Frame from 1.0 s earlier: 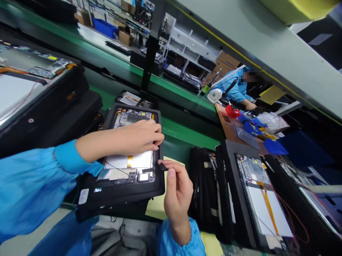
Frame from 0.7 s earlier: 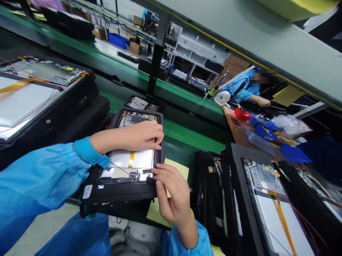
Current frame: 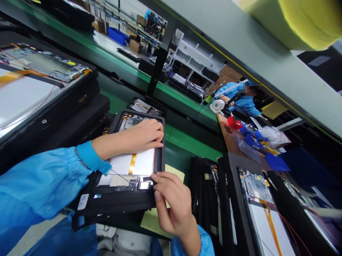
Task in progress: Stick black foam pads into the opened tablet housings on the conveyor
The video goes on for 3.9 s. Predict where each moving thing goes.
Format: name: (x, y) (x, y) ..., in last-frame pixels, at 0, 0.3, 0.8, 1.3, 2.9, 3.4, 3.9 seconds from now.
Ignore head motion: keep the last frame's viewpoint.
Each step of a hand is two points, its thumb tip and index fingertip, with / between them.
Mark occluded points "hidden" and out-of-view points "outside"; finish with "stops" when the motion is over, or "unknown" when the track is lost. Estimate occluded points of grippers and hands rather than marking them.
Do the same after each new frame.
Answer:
opened tablet on black foam mat: (133, 155) (133, 155) (133, 155) (129, 155) hidden (183, 132) (183, 132)
yellow backing sheet of black foam pads: (159, 203) (159, 203) (159, 203) (159, 203) (159, 203) (159, 203) (166, 209)
small black foam strip: (153, 182) (160, 150) (154, 150) hidden hidden hidden hidden
right hand: (161, 192)/(150, 193) (167, 154)/(160, 156) (155, 159)/(148, 157) (149, 168)/(150, 151) unknown

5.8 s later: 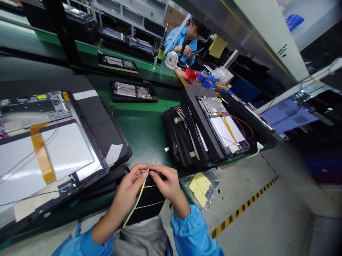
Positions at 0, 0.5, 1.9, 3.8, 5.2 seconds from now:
yellow backing sheet of black foam pads: (146, 199) (147, 200) (147, 198) (150, 187) (129, 195)
left hand: (150, 171)/(148, 172) (153, 172)/(151, 173) (153, 168)/(150, 172) (163, 162)/(158, 168) (182, 229)/(177, 226)
right hand: (151, 172)/(146, 169) (157, 175)/(154, 176) (166, 183)/(161, 184) (166, 171)/(158, 162) (137, 208)/(150, 187)

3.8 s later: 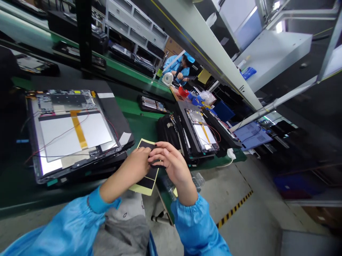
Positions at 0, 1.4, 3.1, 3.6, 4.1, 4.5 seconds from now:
opened tablet with loose red wire on foam mat: (153, 105) (153, 105) hidden hidden (94, 113) (84, 127)
yellow backing sheet of black foam pads: (145, 171) (139, 162) hidden (148, 159) (142, 164) (142, 164)
long black foam strip: hidden (145, 192) hidden hidden hidden outside
left hand: (157, 153)/(153, 158) (168, 198)/(164, 199) unknown
right hand: (163, 150)/(157, 147) (146, 165)/(151, 161) unknown

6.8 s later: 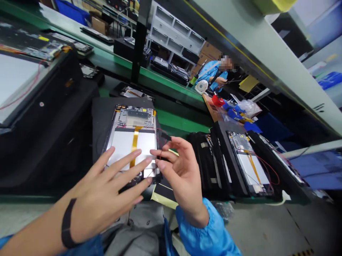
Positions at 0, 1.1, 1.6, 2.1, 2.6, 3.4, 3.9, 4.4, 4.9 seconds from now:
long black foam strip: (68, 223) (60, 215) (58, 214) (49, 236) (77, 233) (82, 218) (72, 206) (70, 187) (82, 179)
small black foam strip: (166, 137) (154, 139) (156, 166) (153, 177) (141, 155) (166, 157) (151, 174) stops
left hand: (129, 194)/(146, 185) (123, 187)/(137, 177) (120, 186)/(135, 177) (122, 188)/(134, 174) (134, 180)/(139, 178) (142, 186)/(148, 177) (126, 189)/(144, 183) (121, 190)/(141, 193) (132, 185)/(147, 188)
right hand: (159, 162)/(171, 141) (149, 169)/(160, 139) (161, 181)/(157, 165) (161, 195)/(154, 182) (156, 179)/(144, 168) (168, 176)/(168, 165) (167, 178)/(159, 172) (167, 180)/(156, 175) (164, 180)/(153, 175)

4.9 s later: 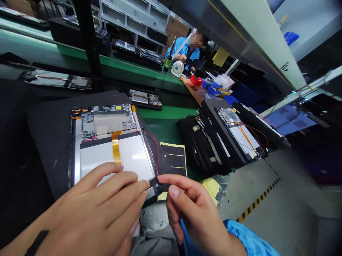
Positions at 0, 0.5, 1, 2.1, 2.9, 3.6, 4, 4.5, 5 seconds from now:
long black foam strip: (36, 243) (42, 226) hidden hidden hidden outside outside (77, 229) (94, 160)
small black foam strip: (153, 183) (153, 181) (148, 181) (142, 189) hidden hidden hidden hidden hidden
small black foam strip: hidden hidden hidden hidden hidden hidden hidden (188, 170) (167, 155)
right hand: (168, 185)/(153, 181) (164, 187)/(153, 181) (153, 182)/(161, 178) (147, 210)/(144, 190) unknown

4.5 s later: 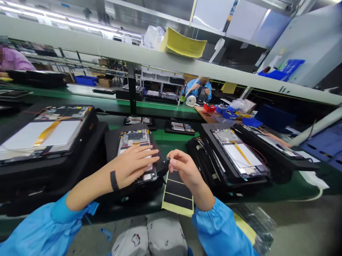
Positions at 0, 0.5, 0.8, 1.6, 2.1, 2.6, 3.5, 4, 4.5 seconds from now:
long black foam strip: (114, 181) (125, 154) (128, 154) (131, 155) (133, 155) (134, 156) (134, 154) (136, 154) (137, 154)
small black foam strip: (167, 161) (159, 155) (155, 154) (154, 161) (164, 160) (173, 174) (162, 147) (153, 151) (151, 152)
left hand: (145, 164)/(156, 160) (154, 150)/(154, 155) (152, 147)/(152, 151) (152, 149)/(152, 152) (152, 148)/(152, 151) (151, 148)/(152, 152) (153, 148)/(152, 151) (150, 146)/(151, 148) (149, 144)/(152, 148)
right hand: (170, 160)/(171, 162) (159, 157)/(161, 155) (154, 152)/(158, 154) (157, 174)/(155, 163) (163, 177)/(165, 164) (159, 201)/(164, 177) (163, 160)/(163, 150) (148, 153)/(157, 155) (147, 153)/(155, 154)

